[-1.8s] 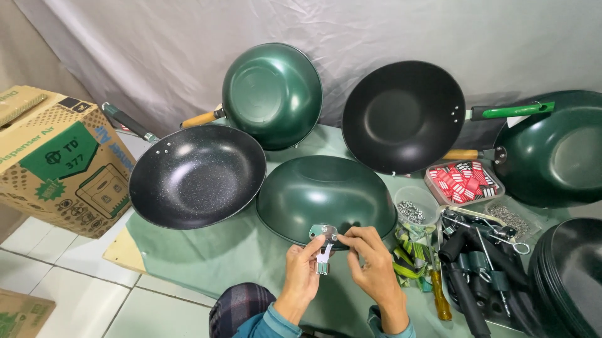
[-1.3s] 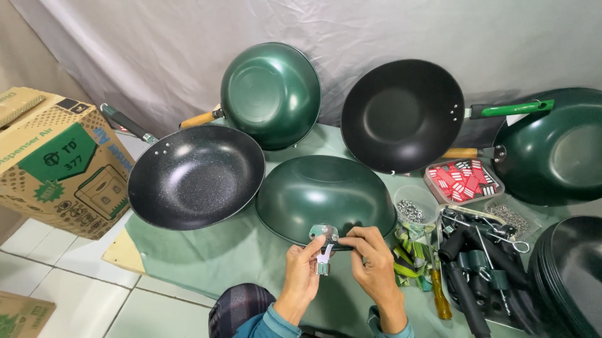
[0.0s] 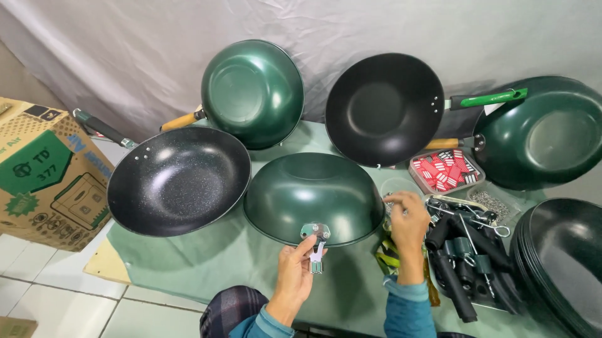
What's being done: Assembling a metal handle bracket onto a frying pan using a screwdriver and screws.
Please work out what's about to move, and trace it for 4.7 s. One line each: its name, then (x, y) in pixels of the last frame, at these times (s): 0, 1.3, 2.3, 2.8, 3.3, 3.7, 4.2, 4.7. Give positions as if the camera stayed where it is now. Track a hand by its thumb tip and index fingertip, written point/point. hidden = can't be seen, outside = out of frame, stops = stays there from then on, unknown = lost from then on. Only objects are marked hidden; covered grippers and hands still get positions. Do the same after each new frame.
metal handle bracket: (316, 244) (324, 242) (330, 248) (330, 247) (329, 249) stops
left hand: (314, 237)/(319, 241) (309, 236)/(304, 249) (315, 239)/(316, 243) (314, 237)/(314, 239) (313, 239)/(307, 253) (309, 239)/(303, 250) (311, 242)/(307, 248) (310, 242)/(301, 252)
right hand: (399, 209)/(385, 201) (393, 234)/(393, 226) (336, 239)/(336, 226) (350, 237)/(351, 229) (373, 235)/(373, 231) (414, 213)/(414, 206) (402, 204)/(392, 200) (392, 200)/(393, 200)

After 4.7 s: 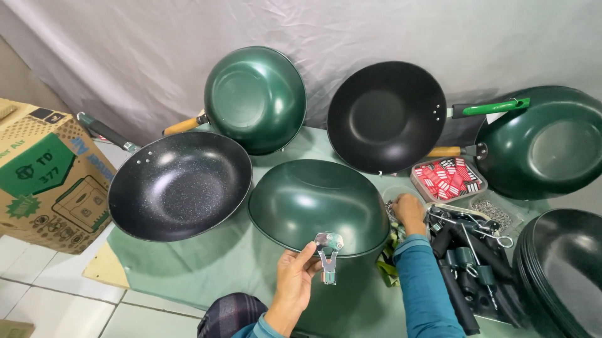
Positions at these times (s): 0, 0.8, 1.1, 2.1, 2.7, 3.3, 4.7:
left hand: (313, 244)/(303, 255) (311, 244)/(303, 254) (311, 244)/(303, 255) (312, 245)/(306, 255) (312, 245)/(305, 252) (313, 246)/(306, 251) (283, 257)/(277, 252)
right hand: (395, 205)/(395, 204) (376, 192)/(376, 182) (307, 238)/(301, 229) (316, 257)/(316, 235) (344, 243)/(330, 249) (341, 241)/(326, 248) (370, 249)/(345, 225)

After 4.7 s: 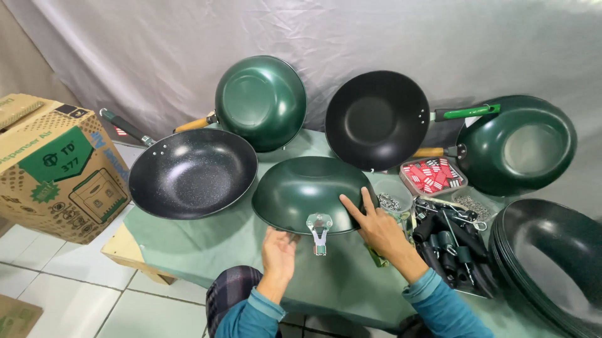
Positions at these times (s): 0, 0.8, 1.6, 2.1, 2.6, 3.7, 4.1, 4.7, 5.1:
green wok with black speckled interior and no grip: (315, 194) (329, 189) (330, 217) (330, 219) (325, 209) stops
metal handle bracket: (320, 232) (313, 202) (265, 168) (256, 196) (251, 199) stops
yellow-handled screwdriver: hidden hidden hidden hidden hidden (412, 257) (416, 262) (389, 243) (342, 240)
left hand: (285, 231)/(280, 226) (263, 216)/(271, 182) (279, 221)/(272, 215) (285, 242)/(280, 242) (299, 236)/(295, 235) (402, 263)/(404, 257) (413, 264)/(414, 274) (391, 246)/(387, 245) (300, 237)/(299, 230)
right hand: (363, 222)/(341, 198) (390, 200)/(395, 180) (392, 217)/(391, 200) (387, 215)/(387, 197) (383, 213)/(386, 196) (422, 296)/(407, 274) (411, 293)/(408, 290) (405, 280)/(408, 243) (359, 269)/(349, 255)

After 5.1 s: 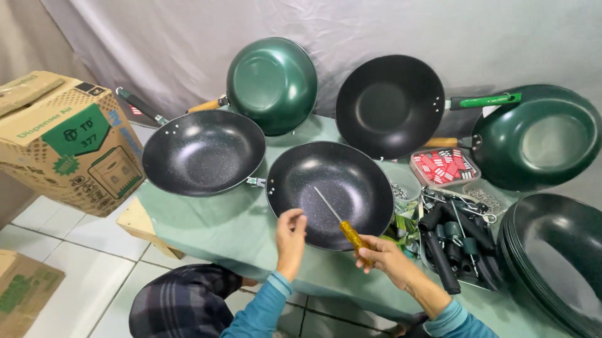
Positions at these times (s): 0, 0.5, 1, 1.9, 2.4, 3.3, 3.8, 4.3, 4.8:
green wok with black speckled interior and no grip: (330, 195) (331, 198) (330, 202) (338, 216) stops
yellow-handled screwdriver: (344, 224) (344, 206) (338, 211) (333, 218) (322, 202) (316, 196) stops
left hand: (302, 219)/(301, 212) (297, 228)/(275, 210) (294, 230)/(273, 212) (264, 220)/(271, 211) (278, 197)/(276, 193) stops
right hand: (359, 253)/(350, 240) (354, 229)/(354, 217) (351, 233)/(352, 221) (354, 237)/(346, 225) (343, 214)/(340, 203) (338, 197)/(339, 194) (345, 198)/(345, 193) stops

